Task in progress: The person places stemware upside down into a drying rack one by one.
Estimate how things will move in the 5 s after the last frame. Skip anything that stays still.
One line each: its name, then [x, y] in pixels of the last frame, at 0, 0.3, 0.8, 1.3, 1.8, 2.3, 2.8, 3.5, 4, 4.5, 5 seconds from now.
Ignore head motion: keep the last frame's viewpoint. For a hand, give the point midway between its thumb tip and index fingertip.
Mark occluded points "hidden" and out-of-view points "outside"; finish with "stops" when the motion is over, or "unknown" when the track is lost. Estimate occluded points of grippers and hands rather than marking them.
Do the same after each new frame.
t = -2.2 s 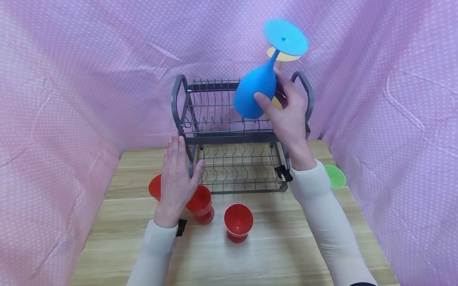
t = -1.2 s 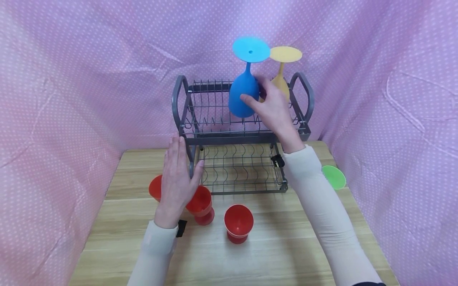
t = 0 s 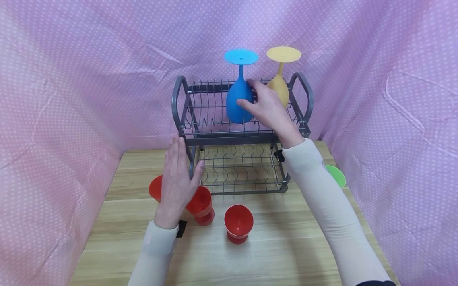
right hand: [241, 88] [244, 88] [254, 95] [263, 114] [262, 142] [257, 165] [255, 182] [249, 209] [245, 218] [242, 223] [240, 224]

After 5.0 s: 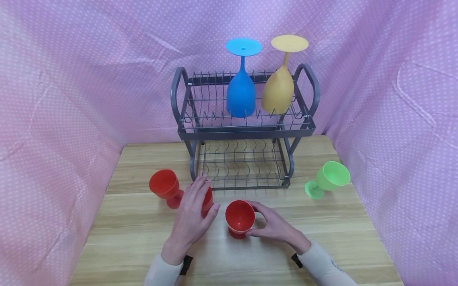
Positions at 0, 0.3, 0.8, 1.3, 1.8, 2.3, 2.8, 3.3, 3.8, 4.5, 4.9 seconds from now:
red plastic wine glass: [240, 218] [242, 216] [249, 205] [253, 199] [255, 196] [254, 193] [255, 193] [255, 193] [255, 193] [250, 189] [247, 184]
left hand: [213, 195] [216, 195] [221, 193] [226, 192] [227, 191] [229, 192] [233, 193] [238, 197] [240, 199] [235, 195] [228, 190]
right hand: [242, 221] [244, 218] [250, 207] [253, 201] [254, 198] [253, 197] [249, 199] [244, 201] [243, 203] [244, 203] [252, 201]

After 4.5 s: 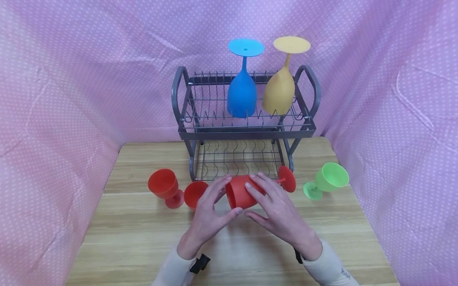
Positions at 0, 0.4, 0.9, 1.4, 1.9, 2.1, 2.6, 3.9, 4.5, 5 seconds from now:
red plastic wine glass: [250, 189] [247, 185] [246, 180] [246, 179] [248, 180] [249, 181] [250, 179] [259, 177] [259, 176] [257, 170]
left hand: [235, 195] [228, 191] [223, 188] [223, 187] [224, 189] [225, 190] [226, 189] [196, 168] [187, 149] [190, 144]
right hand: [244, 203] [252, 201] [258, 197] [256, 191] [257, 183] [256, 183] [256, 182] [266, 177] [265, 177] [262, 171]

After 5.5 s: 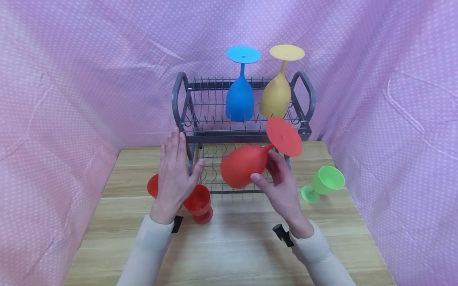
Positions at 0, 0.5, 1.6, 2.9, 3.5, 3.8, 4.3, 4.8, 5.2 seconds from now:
red plastic wine glass: [251, 160] [247, 143] [237, 106] [210, 78] [205, 86] [202, 88] stops
right hand: [256, 162] [251, 145] [241, 105] [210, 77] [204, 84] [202, 86] [201, 88] [201, 86] [205, 88]

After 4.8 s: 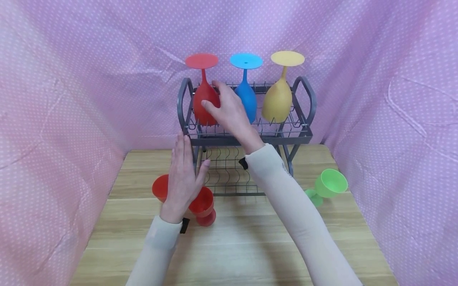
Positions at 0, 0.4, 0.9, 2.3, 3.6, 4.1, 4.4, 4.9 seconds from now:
left hand: [195, 148] [195, 149] [195, 148] [204, 185] [208, 199] [209, 202] stops
right hand: [205, 91] [209, 94] [223, 109] [251, 162] [254, 194] [254, 197] stops

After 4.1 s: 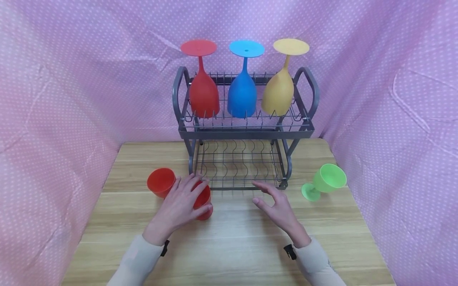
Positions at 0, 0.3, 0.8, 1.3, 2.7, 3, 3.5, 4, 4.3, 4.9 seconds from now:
red plastic wine glass: [201, 199] [201, 199] [204, 199] [211, 200] [229, 183] [231, 181] [240, 181] [245, 181] [245, 180] [251, 180]
left hand: [206, 198] [206, 199] [207, 200] [208, 198] [206, 182] [208, 180] [216, 181] [221, 181] [221, 181] [217, 180]
right hand: [252, 193] [252, 193] [254, 195] [256, 195] [265, 184] [262, 184] [255, 183] [250, 180] [248, 180] [254, 181]

